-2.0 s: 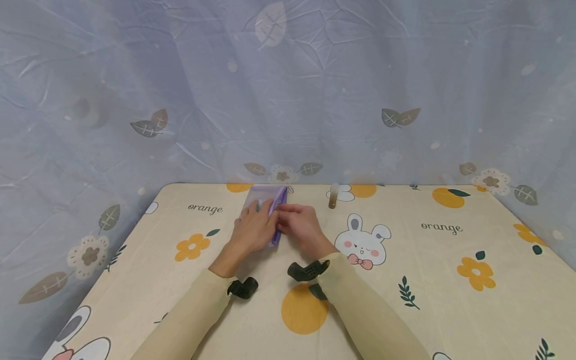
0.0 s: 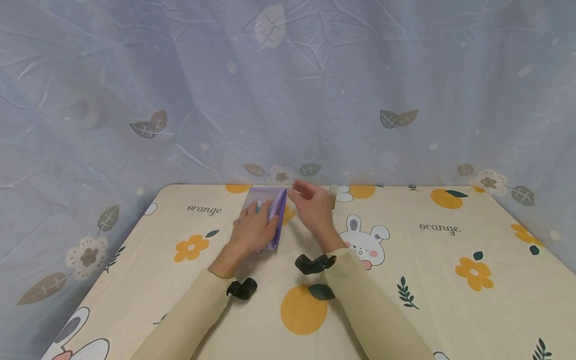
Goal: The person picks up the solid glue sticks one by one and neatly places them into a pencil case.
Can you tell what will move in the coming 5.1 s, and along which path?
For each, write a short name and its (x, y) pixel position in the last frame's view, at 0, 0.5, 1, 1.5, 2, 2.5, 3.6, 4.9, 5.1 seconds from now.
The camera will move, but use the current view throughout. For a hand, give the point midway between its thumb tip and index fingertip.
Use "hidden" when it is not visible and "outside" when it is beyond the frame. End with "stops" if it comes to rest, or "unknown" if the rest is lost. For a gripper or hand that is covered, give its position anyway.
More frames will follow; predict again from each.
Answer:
right hand: (291, 185) (299, 177) (304, 172) (320, 165) (331, 162) (342, 161) (340, 177) (331, 193) (331, 192)

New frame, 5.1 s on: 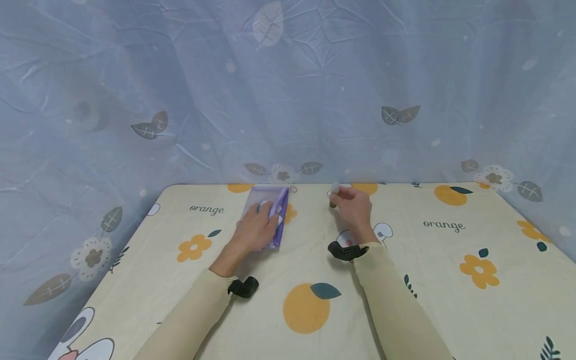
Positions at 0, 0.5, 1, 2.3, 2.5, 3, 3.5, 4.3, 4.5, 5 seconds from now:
amber glue stick with pale cap: (334, 196) (333, 196) (333, 197) (313, 200) (309, 201) (297, 207) (287, 216) (283, 220) (280, 223) hidden
right hand: (333, 191) (333, 190) (332, 191) (312, 195) (307, 197) (295, 204) (287, 211) (282, 214) (280, 215) (276, 217)

